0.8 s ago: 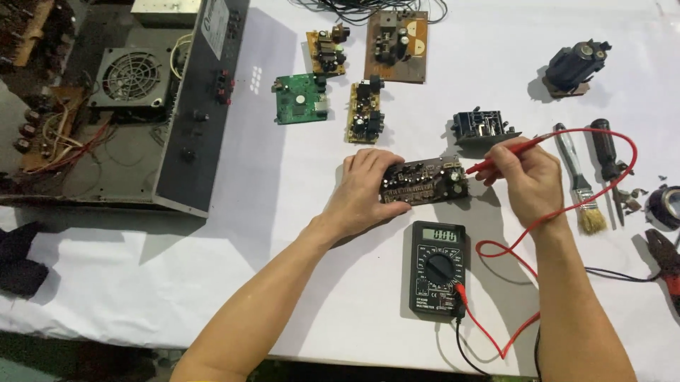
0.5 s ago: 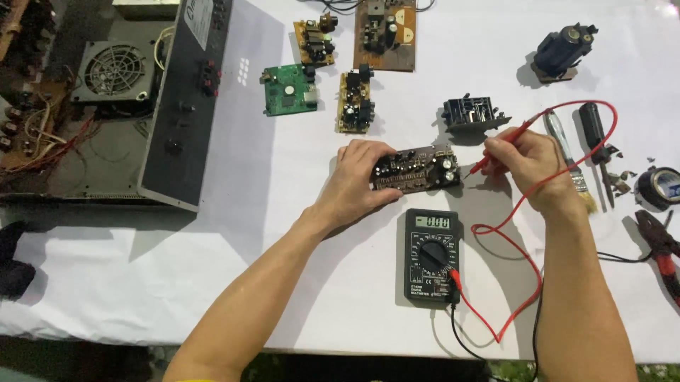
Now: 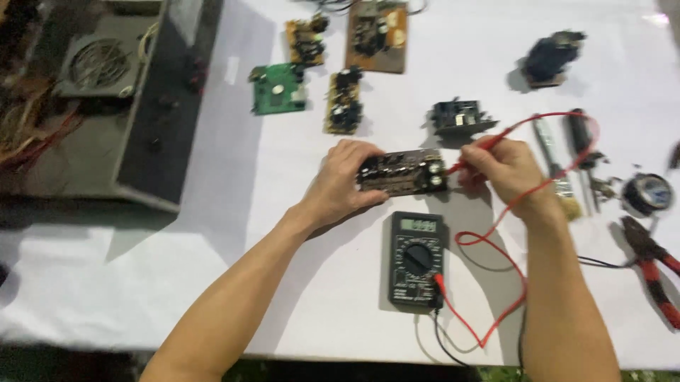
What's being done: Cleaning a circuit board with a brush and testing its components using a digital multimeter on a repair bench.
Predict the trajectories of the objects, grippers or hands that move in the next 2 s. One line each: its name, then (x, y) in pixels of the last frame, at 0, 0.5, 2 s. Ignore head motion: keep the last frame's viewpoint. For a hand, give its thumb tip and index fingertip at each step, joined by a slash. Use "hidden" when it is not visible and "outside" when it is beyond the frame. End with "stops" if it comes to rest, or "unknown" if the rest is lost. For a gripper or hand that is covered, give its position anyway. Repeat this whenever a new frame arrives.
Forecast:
red multimeter test probe: (479, 152) (482, 183) (482, 183)
pliers with red and black handles: (651, 259) (651, 259) (668, 279)
right hand: (465, 148)/(464, 162) (510, 178)/(521, 189) (659, 268)/outside

